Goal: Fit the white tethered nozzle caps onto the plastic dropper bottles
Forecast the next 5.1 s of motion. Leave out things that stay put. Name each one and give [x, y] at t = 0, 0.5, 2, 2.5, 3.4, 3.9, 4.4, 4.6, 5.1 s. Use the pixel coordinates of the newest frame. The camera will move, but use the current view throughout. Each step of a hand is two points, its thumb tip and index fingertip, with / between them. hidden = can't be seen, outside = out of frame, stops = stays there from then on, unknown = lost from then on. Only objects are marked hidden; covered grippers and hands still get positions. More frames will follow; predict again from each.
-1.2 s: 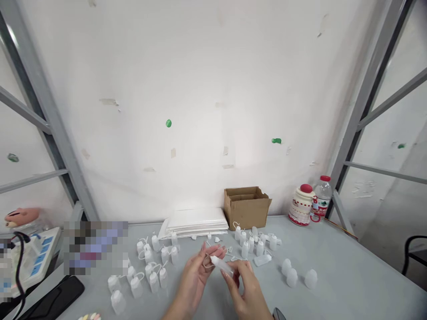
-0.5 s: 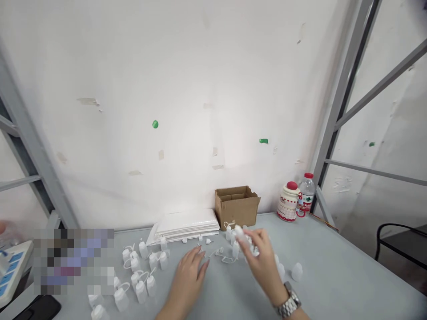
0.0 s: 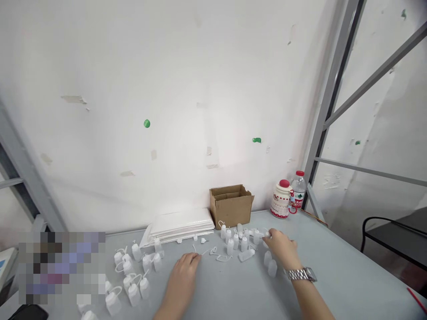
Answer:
translucent plastic dropper bottle: hidden hidden [207, 274] [206, 268] [209, 263] stops
white tethered nozzle cap: [204, 253] [204, 253] [193, 255] [200, 257] [204, 253] [203, 256] stops
left hand: [188, 267]/[201, 258] [189, 259]/[197, 262] [194, 247]/[193, 249] [204, 255]/[204, 256] [202, 252]/[201, 252] [205, 260]/[211, 256] stops
right hand: [269, 237]/[268, 241] [264, 233]/[267, 237] [199, 278]/[200, 273] [200, 279]/[207, 288] [210, 268]/[209, 274] [209, 269]/[206, 269] [208, 269]/[203, 263] [210, 269]/[205, 267] [210, 269]/[206, 269]

